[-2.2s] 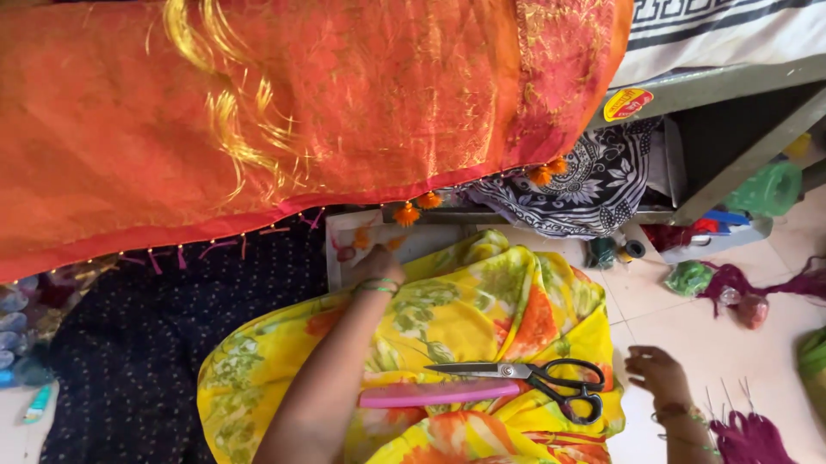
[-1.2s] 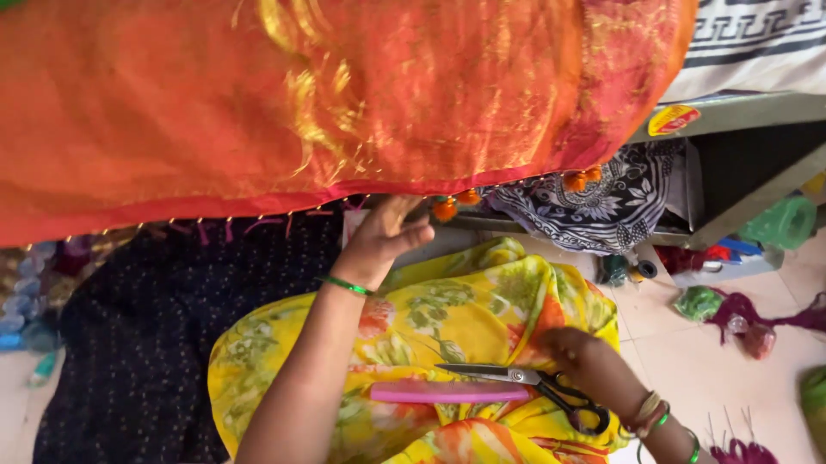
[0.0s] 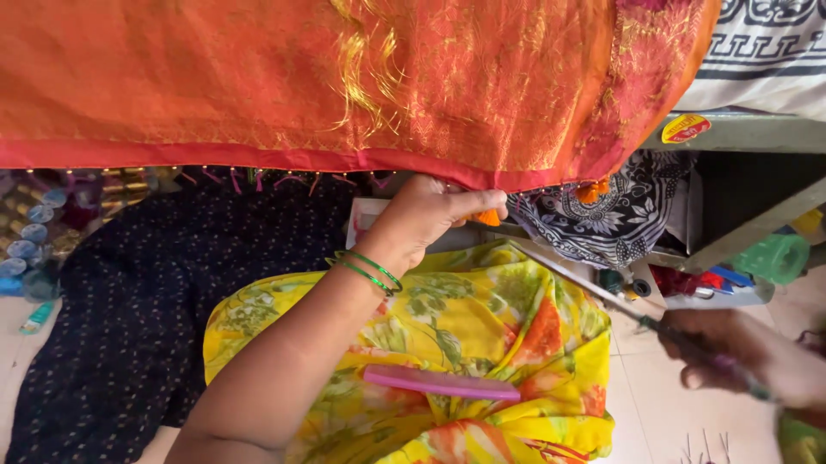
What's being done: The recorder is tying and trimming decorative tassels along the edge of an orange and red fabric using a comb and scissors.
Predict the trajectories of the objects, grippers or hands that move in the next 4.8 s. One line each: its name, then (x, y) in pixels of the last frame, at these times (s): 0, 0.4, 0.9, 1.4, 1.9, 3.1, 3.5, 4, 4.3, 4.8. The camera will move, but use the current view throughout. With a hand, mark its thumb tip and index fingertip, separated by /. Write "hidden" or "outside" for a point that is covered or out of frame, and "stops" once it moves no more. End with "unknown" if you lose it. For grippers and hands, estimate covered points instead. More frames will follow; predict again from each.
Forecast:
black-handled metal scissors: (639, 318) (619, 267) (620, 275) (614, 276) (602, 304) (694, 235) (660, 217) (638, 216) (659, 218) (656, 219)
orange thread tassel: (488, 215) (493, 220) (491, 220) (490, 220) (496, 198) (524, 135) (525, 140) (513, 157) (522, 162) (520, 168)
left hand: (497, 197)/(499, 206) (496, 204)/(503, 194) (492, 204)/(498, 194) (489, 209)/(496, 194) (432, 219)/(432, 211) (523, 163)/(539, 142) (528, 156)/(547, 148) (531, 168)/(545, 162) (529, 168)/(543, 161) (528, 182)/(537, 174)
right hand: (676, 383)/(680, 353) (678, 335)/(680, 301) (663, 339)/(663, 307) (659, 338)/(659, 312) (646, 360)/(660, 333) (684, 324)/(725, 277) (680, 306)/(709, 250) (661, 300)/(699, 260) (680, 298)/(707, 267) (685, 294)/(714, 262)

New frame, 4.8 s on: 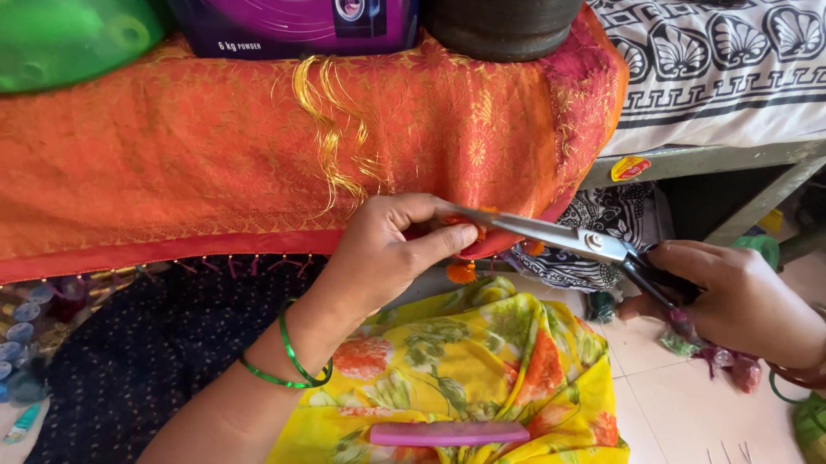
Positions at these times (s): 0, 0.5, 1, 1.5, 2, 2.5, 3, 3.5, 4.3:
black-handled metal scissors: (601, 246) (641, 234) (586, 259) (555, 261) (569, 269) (573, 272) (575, 276) (616, 268) (594, 340)
orange thread tassel: (465, 223) (438, 209) (447, 207) (444, 222) (463, 231) (460, 231) (456, 231) (453, 231) (463, 255)
orange thread tassel: (461, 272) (461, 272) (461, 272) (461, 272) (461, 272) (461, 272) (461, 272) (461, 272) (438, 267)
left hand: (467, 239)/(475, 230) (435, 236)/(442, 212) (440, 216)/(450, 207) (454, 233)/(463, 224) (458, 238)/(465, 230) (461, 242)/(471, 230) (462, 241)/(468, 233) (460, 245)/(465, 229) (440, 245)/(449, 242)
right hand: (635, 313)/(654, 280) (657, 318)/(669, 282) (600, 343)/(627, 291) (569, 343)/(597, 298) (582, 346)/(612, 304) (586, 349)/(617, 302) (591, 352)/(622, 308) (614, 345)/(654, 305) (643, 405)/(644, 375)

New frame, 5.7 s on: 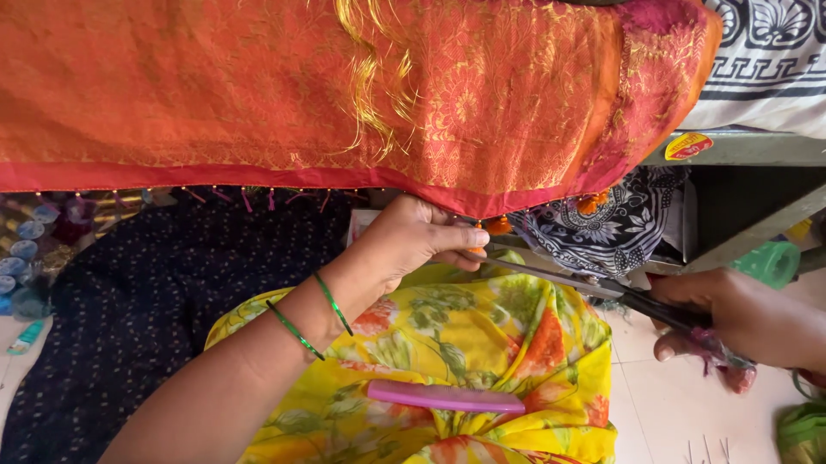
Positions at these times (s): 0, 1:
orange thread tassel: (476, 246) (496, 239)

